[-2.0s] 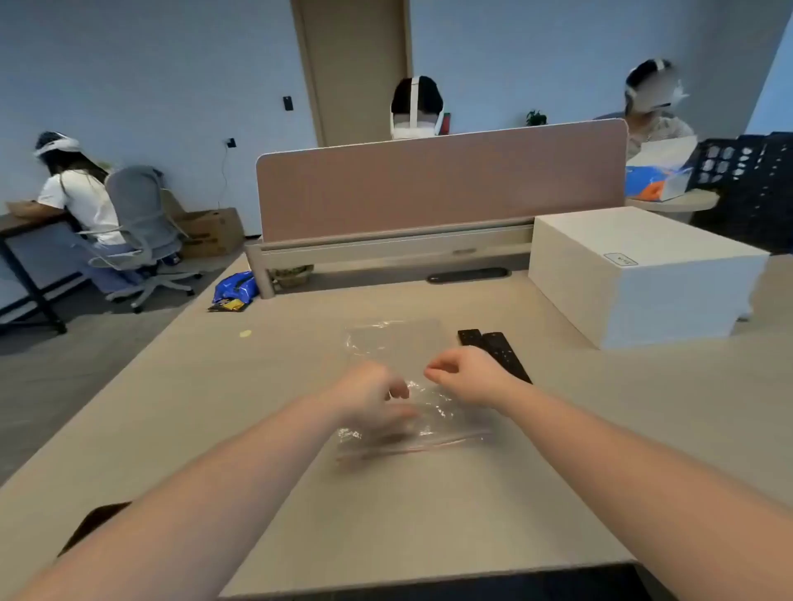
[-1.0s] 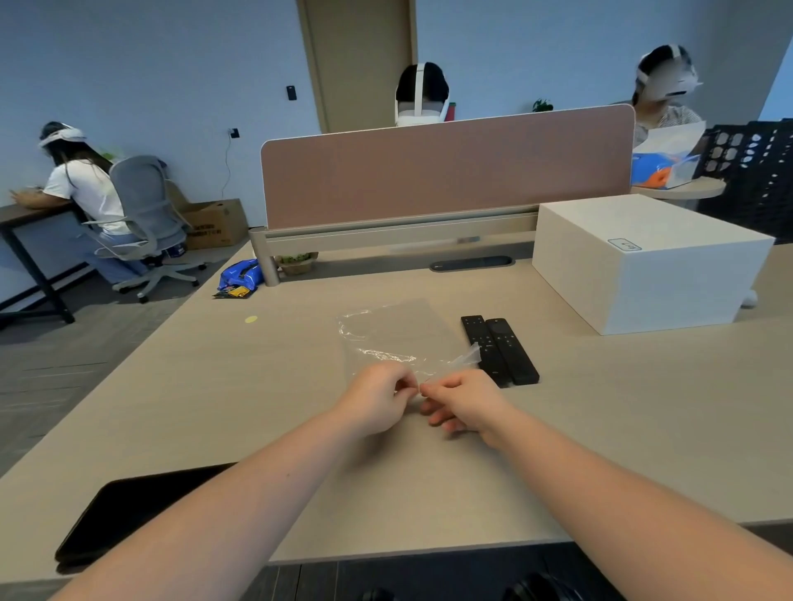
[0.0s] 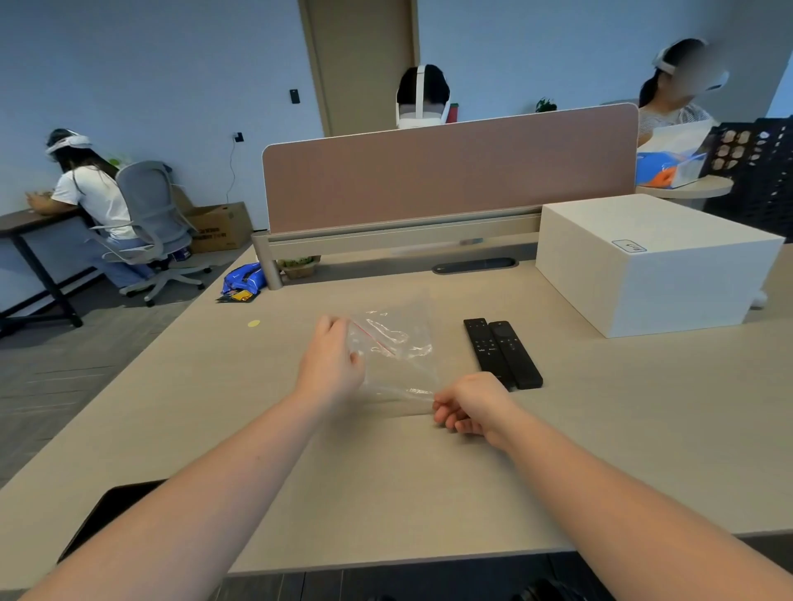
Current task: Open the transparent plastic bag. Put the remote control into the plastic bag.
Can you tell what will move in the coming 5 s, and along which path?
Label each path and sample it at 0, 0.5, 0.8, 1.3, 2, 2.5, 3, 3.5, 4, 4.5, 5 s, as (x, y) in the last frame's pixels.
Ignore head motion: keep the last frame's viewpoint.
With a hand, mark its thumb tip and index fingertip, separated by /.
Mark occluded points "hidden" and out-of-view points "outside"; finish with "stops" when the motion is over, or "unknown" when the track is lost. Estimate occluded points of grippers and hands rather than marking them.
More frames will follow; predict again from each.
transparent zip plastic bag: (390, 356) (401, 352) (404, 352) (408, 345) (391, 340) (397, 334) (389, 332) (398, 336) (401, 336) (396, 333) (394, 330)
black square-ended remote control: (488, 352) (488, 352) (478, 348) (465, 292) (414, 374) (403, 351) (373, 336) stops
black rounded remote control: (515, 354) (515, 354) (515, 354) (515, 354) (515, 354) (515, 354) (515, 354) (515, 354) (499, 336) (456, 373) (427, 353)
left hand: (353, 350)/(353, 324) (378, 351)/(365, 353) (375, 365)/(372, 364) (379, 359)/(382, 359) (349, 334)/(352, 334) (380, 358)/(382, 359) (371, 364)/(372, 365) (374, 361)/(378, 349) (381, 353)/(387, 354) (380, 340)/(387, 342) (381, 344)/(386, 344)
right hand: (437, 401)/(437, 411) (476, 373)/(496, 370) (481, 373)/(499, 368) (486, 316)/(493, 307) (454, 402)/(452, 386) (414, 374)/(429, 380) (399, 377)/(386, 375) (475, 356)/(476, 343) (513, 355)/(515, 332) (471, 392)/(471, 380) (433, 365)/(445, 363)

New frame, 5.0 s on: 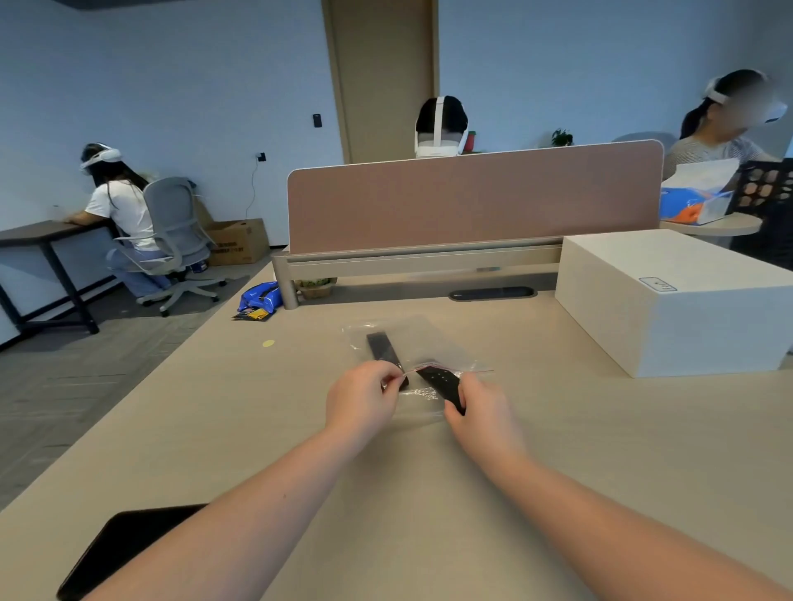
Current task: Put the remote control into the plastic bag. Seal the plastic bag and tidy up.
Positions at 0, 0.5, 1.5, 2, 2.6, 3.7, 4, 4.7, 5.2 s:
black rounded remote control: (447, 388) (429, 388) (409, 359) stops
left hand: (399, 374)/(403, 375) (397, 377)/(402, 377) (412, 426)/(400, 399) (367, 426)/(367, 427) (379, 413)/(377, 420) (371, 415)/(371, 425) (362, 415)/(365, 424) (361, 427)/(361, 438) (366, 436)/(361, 446)
right hand: (452, 399)/(465, 399) (430, 408)/(446, 401) (453, 395)/(454, 403) (441, 434)/(429, 387) (405, 413)/(408, 423) (404, 401)/(403, 416) (432, 394)/(436, 412) (510, 446)/(502, 431) (502, 411)/(480, 399)

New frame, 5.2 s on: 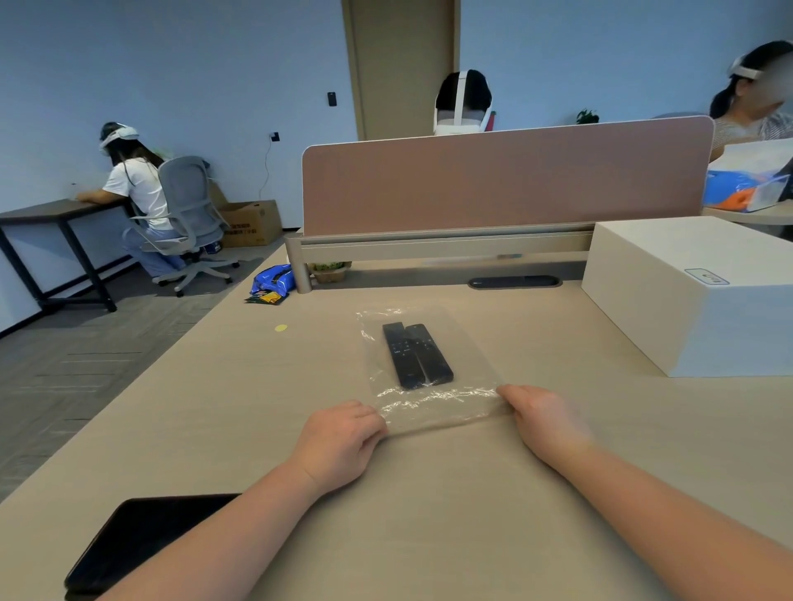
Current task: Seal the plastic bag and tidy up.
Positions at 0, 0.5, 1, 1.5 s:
transparent zip plastic bag: (429, 368) (432, 371) (455, 359) (539, 329)
black square-ended remote control: (404, 356) (404, 356) (432, 339) (521, 316)
black rounded remote control: (429, 354) (429, 354) (458, 339) (547, 317)
left hand: (382, 430)/(376, 439) (393, 359)/(370, 345) (446, 374)/(427, 342) (539, 345)/(521, 320)
right hand: (526, 408)/(502, 394) (500, 350)/(502, 349) (502, 362)/(496, 337) (604, 335)/(588, 318)

